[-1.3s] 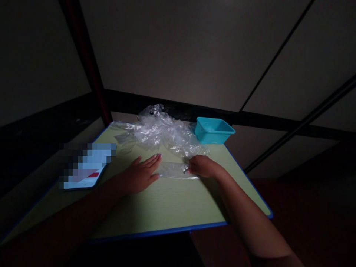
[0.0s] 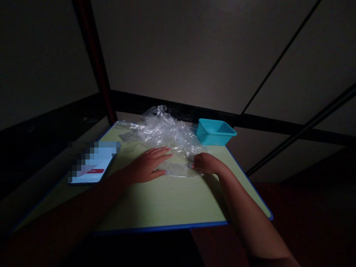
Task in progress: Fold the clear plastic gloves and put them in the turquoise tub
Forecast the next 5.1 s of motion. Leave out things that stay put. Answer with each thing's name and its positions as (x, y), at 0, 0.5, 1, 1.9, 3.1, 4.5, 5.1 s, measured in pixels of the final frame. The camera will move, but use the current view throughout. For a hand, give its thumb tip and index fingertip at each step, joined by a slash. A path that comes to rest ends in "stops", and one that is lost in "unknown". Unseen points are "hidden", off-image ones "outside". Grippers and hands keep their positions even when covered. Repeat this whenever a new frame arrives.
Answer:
clear plastic glove: (177, 170) (179, 170) (179, 168) (179, 160) (176, 163) (159, 168) (155, 169)
left hand: (166, 171)/(172, 156) (168, 180)/(171, 174) (168, 178)/(173, 172) (170, 183)/(176, 172) (171, 184)/(178, 171) (159, 161)/(161, 157) (158, 159)/(158, 159)
right hand: (193, 167)/(195, 168) (194, 170)/(198, 170) (196, 165)/(196, 165) (190, 148)/(192, 151) (176, 164)/(173, 157) (170, 173)/(161, 157) (167, 187)/(157, 171)

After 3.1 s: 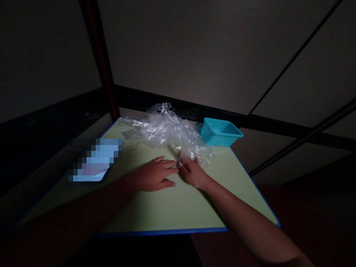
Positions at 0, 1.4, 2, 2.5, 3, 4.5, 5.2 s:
clear plastic glove: (179, 163) (162, 168) (159, 169) (159, 168) (159, 169) (159, 170) (161, 168)
left hand: (174, 185)/(181, 172) (163, 161)/(165, 156) (161, 159)/(161, 158) (161, 161)/(161, 157) (161, 159)/(150, 168) (165, 161)/(155, 166) (166, 160)/(160, 161)
right hand: (179, 164)/(176, 157) (173, 174)/(165, 157) (171, 189)/(160, 171) (172, 191)/(159, 178) (172, 190)/(160, 172) (170, 198)/(160, 185) (169, 200)/(160, 171)

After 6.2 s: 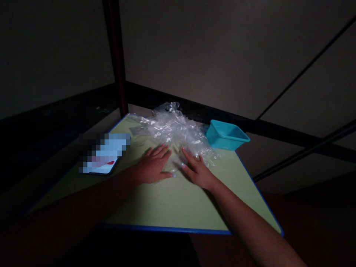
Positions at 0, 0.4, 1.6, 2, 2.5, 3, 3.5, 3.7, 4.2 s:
clear plastic glove: (175, 163) (177, 163) (175, 162) (174, 159) (168, 162) stops
left hand: (173, 174)/(171, 153) (170, 174)/(172, 154) (170, 169)/(174, 156) (171, 170)/(173, 156) (168, 169)/(175, 156) (160, 143)/(161, 147) (167, 153)/(163, 159) (164, 156)/(167, 156) (162, 160)/(167, 156)
right hand: (182, 166)/(182, 148) (185, 162)/(186, 146) (176, 178)/(176, 156) (175, 183)/(174, 159) (175, 184)/(171, 164) (175, 184)/(171, 163) (174, 184)/(172, 162) (174, 183)/(172, 161) (174, 189)/(166, 171)

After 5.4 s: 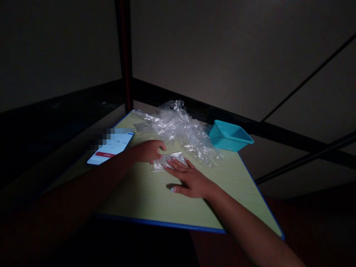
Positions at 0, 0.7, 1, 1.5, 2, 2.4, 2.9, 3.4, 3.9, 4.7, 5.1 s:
clear plastic glove: (169, 161) (169, 161) (167, 163) (168, 163) (172, 167) (173, 171) (173, 173) (172, 173) (175, 173) (175, 169) (173, 167)
left hand: (160, 157)/(165, 152) (157, 172)/(155, 160) (157, 173)/(154, 161) (156, 174)/(154, 164) (157, 178)/(158, 168) (156, 179)/(157, 167) (158, 178)/(156, 167) (164, 167)/(156, 168) (172, 184)/(166, 171) (162, 168)/(171, 162) (155, 163)/(163, 157)
right hand: (171, 192)/(165, 167) (171, 192)/(165, 167) (175, 177)/(172, 157) (179, 171)/(175, 154) (186, 162)/(178, 153) (183, 164)/(179, 160) (183, 168)/(177, 165) (180, 171)/(175, 163) (177, 172)/(175, 161) (185, 167)/(178, 160) (186, 165)/(180, 163)

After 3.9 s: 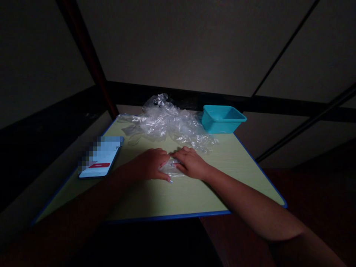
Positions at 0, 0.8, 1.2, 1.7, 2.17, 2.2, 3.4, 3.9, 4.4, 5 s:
clear plastic glove: (171, 168) (170, 164) (169, 162) (169, 162) (169, 161) (169, 161) (163, 161) (162, 161) (167, 161) (168, 163)
left hand: (169, 178)/(161, 168) (157, 166)/(165, 158) (150, 163)/(157, 155) (151, 165)/(152, 157) (149, 164)/(150, 158) (149, 164)/(150, 159) (153, 164)/(156, 152) (153, 165)/(155, 153) (168, 147)/(166, 152) (167, 142)/(164, 156)
right hand: (174, 166)/(170, 156) (180, 160)/(171, 155) (180, 158)/(174, 157) (179, 159)/(174, 159) (179, 160)/(175, 159) (179, 159)/(175, 159) (172, 187)/(161, 163) (169, 193)/(160, 166) (168, 191)/(159, 166) (173, 185)/(170, 159)

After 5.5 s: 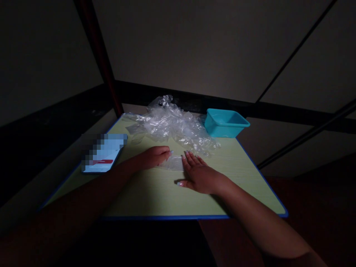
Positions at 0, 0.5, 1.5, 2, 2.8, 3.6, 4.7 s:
left hand: (175, 153)/(166, 160) (173, 156)/(166, 160) (167, 136)/(181, 153) (159, 135)/(170, 146) stops
right hand: (177, 185)/(182, 158) (185, 164)/(182, 164) (183, 170)/(182, 161) (185, 167)/(182, 162) (190, 166)/(181, 160) (189, 162)/(180, 158) (187, 169)/(181, 156)

